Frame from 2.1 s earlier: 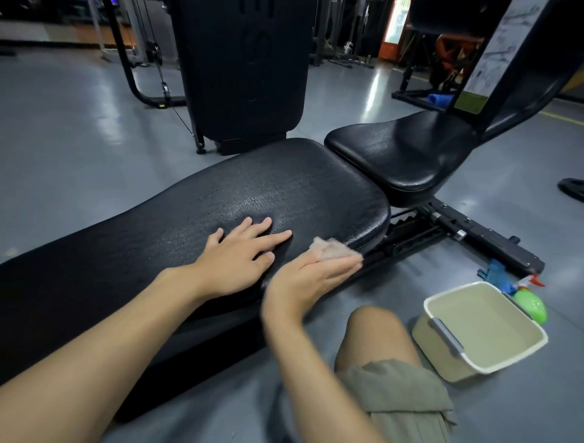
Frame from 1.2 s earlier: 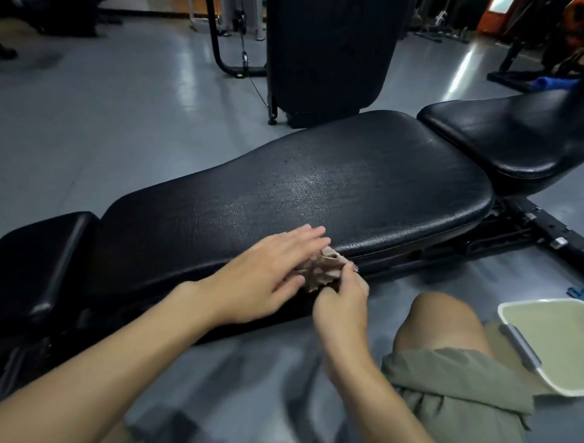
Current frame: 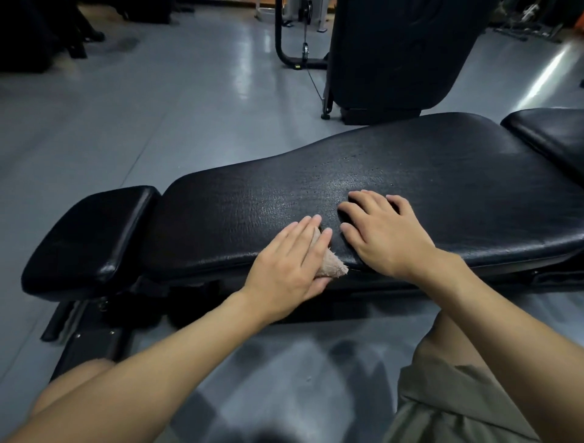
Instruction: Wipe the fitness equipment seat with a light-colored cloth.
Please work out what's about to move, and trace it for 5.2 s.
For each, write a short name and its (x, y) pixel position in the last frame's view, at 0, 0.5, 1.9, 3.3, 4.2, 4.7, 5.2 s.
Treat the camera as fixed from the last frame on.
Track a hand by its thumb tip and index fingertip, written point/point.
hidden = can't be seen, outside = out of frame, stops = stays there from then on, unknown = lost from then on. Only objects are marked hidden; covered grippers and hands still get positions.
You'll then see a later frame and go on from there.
light beige cloth: (328, 262) (272, 258) (139, 256) hidden (234, 166) (284, 149) (312, 144)
left hand: (328, 270)/(319, 228) (270, 265)/(261, 221) (130, 254)/(138, 241) (201, 168)/(203, 160) (231, 157)/(227, 176) (286, 143)/(275, 158) (313, 139)/(307, 152)
right hand: (345, 223)/(343, 211) (297, 218)/(294, 200) (209, 227)/(215, 214) (224, 195)/(233, 187) (307, 177)/(303, 167) (337, 164)/(332, 158) (365, 160)/(362, 150)

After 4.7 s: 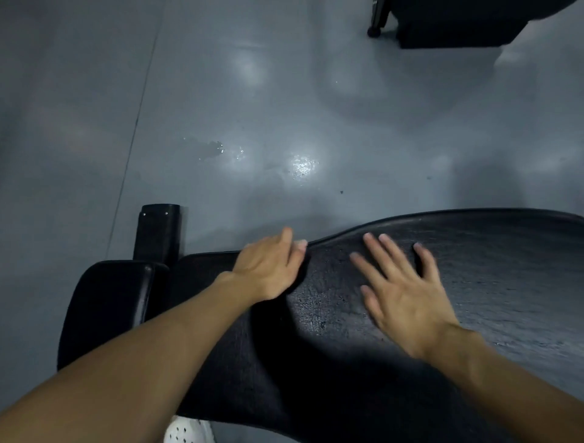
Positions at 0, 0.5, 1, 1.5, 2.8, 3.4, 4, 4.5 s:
light beige cloth: (301, 244) (338, 235) (421, 214) hidden (573, 209) outside outside (539, 408)
left hand: (303, 242)/(289, 253) (340, 242)/(331, 235) (424, 212)/(411, 212) (469, 205)/(443, 207) (531, 298)/(533, 204) (525, 318)/(532, 216) (551, 391)/outside (475, 395)/(526, 336)
right hand: (367, 288)/(363, 255) (406, 284)/(406, 248) (459, 288)/(454, 251) (496, 288)/(495, 251) outside/(572, 203) outside outside outside

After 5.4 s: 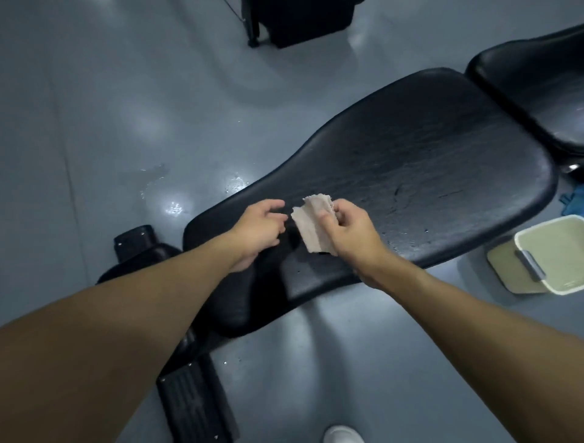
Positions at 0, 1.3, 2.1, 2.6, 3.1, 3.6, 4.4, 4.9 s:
light beige cloth: (314, 223) (128, 297) (140, 323) (139, 276) (141, 341) (125, 272) (119, 329) (113, 302)
left hand: (282, 225)/(283, 203) (102, 307)/(106, 290) (113, 342)/(108, 306) (106, 370)/(105, 303) (100, 373)/(102, 307) (101, 377)/(97, 312) (103, 387)/(90, 315) (106, 385)/(88, 318)
right hand: (315, 206)/(324, 226) (96, 299)/(71, 275) (128, 334)/(136, 297) (132, 287)/(138, 255) (131, 363)/(146, 315) (117, 284)/(126, 256) (111, 347)/(119, 307) (106, 321)/(110, 286)

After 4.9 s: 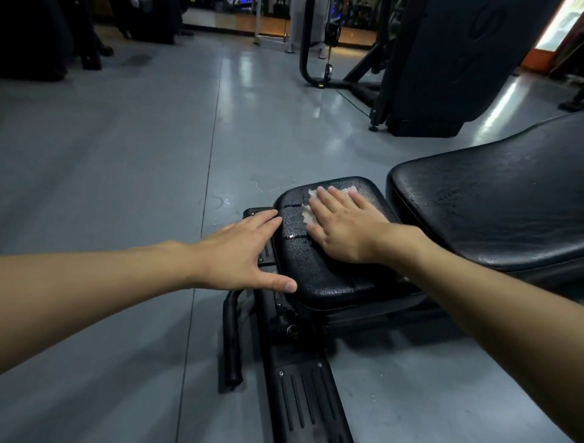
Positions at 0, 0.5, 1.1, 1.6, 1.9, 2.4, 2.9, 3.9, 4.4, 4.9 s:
light beige cloth: (315, 206) (319, 255) (286, 206) (292, 261) (279, 206) (331, 191) (345, 206) (343, 253) (387, 237) (396, 235)
left hand: (298, 289)/(284, 212) (289, 294)/(277, 218) (291, 291)/(275, 220) (288, 290)/(274, 221) (287, 288)/(273, 219) (289, 294)/(275, 220) (289, 294)/(275, 221) (284, 279)/(294, 224) (339, 260)/(350, 228) (339, 257)/(349, 228)
right hand: (306, 219)/(311, 193) (320, 277)/(322, 243) (282, 217)/(287, 194) (293, 277)/(292, 247) (275, 209)/(274, 192) (327, 192)/(335, 173) (345, 209)/(349, 182) (342, 274)/(347, 242) (382, 254)/(405, 232) (384, 250)/(411, 219)

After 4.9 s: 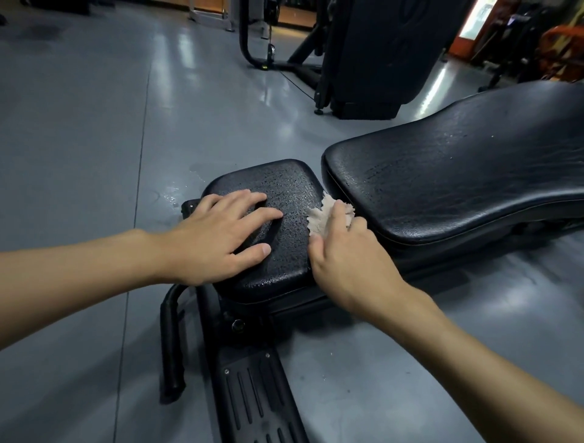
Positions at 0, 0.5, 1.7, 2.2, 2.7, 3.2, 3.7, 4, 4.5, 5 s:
light beige cloth: (327, 216) (315, 203) hidden (227, 187) (218, 195) (224, 229) (278, 269) (350, 255) (336, 258) (321, 259)
left hand: (267, 245)/(281, 213) (254, 238)/(263, 209) (197, 247)/(221, 222) (209, 176)/(218, 173) (214, 193)/(202, 187) (225, 233)/(206, 206) (264, 298)/(293, 258) (329, 268)/(360, 242) (323, 271)/(349, 242) (308, 284)/(326, 239)
right hand: (314, 233)/(340, 199) (308, 215)/(327, 198) (233, 165)/(242, 175) (245, 176)/(245, 168) (257, 183)/(254, 173) (275, 187)/(271, 180) (343, 194)/(336, 186) (365, 184)/(354, 169) (365, 186)/(354, 180) (388, 186)/(360, 173)

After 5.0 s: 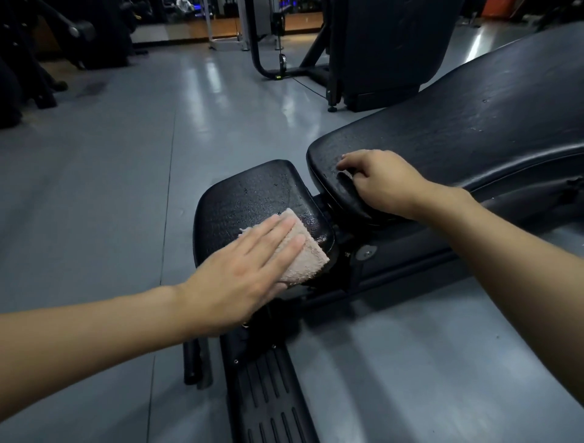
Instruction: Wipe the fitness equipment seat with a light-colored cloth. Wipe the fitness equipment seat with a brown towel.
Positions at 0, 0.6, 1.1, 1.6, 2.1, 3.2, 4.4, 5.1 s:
light beige cloth: (294, 248) (311, 193) (307, 136) outside hidden outside outside outside
left hand: (283, 272)/(296, 229) (317, 186)/(318, 192) (296, 76)/(328, 97) unknown
right hand: (361, 171)/(336, 163) (353, 176)/(332, 171) (335, 89)/(331, 104) unknown

